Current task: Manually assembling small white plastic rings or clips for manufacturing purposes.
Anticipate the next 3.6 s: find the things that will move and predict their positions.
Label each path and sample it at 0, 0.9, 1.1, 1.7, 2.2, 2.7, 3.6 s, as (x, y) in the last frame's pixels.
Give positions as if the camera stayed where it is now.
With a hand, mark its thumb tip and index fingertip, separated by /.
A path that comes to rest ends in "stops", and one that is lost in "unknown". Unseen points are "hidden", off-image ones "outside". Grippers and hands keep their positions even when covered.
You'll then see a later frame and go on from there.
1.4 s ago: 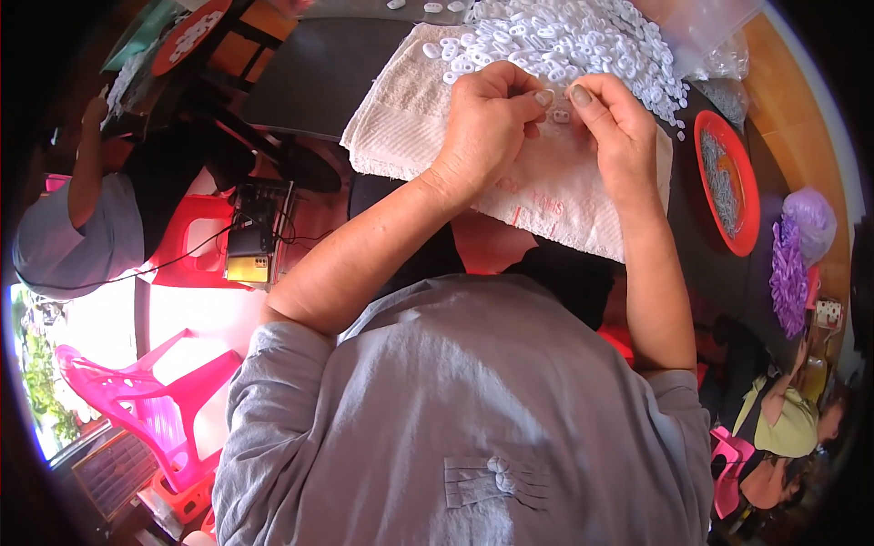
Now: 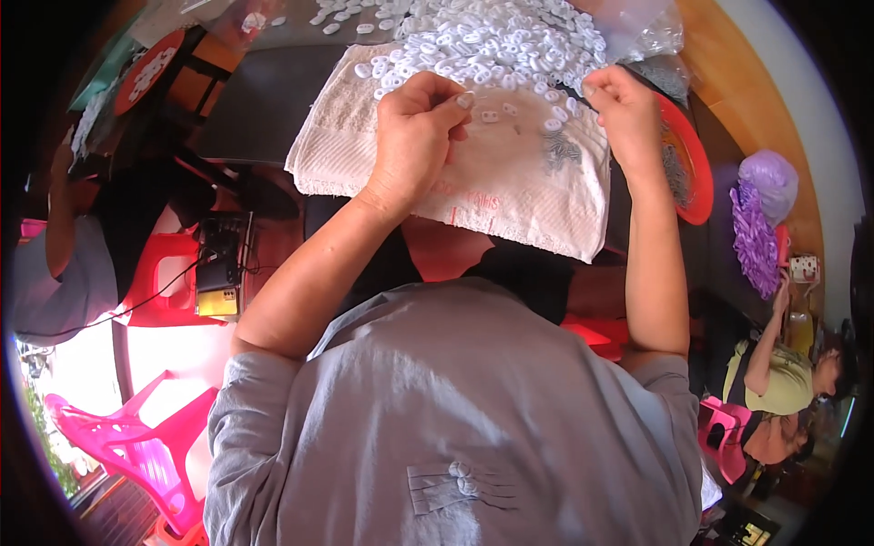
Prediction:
small white plastic ring clip: (579, 86) (494, 83) (486, 89) (490, 82) (487, 84) (489, 83) (480, 92)
right hand: (583, 88)/(583, 84) (508, 83)/(500, 81) (498, 85)/(489, 85) (502, 85)/(493, 82) (499, 86)/(492, 81) (500, 86)/(493, 81) (489, 96)/(483, 93)

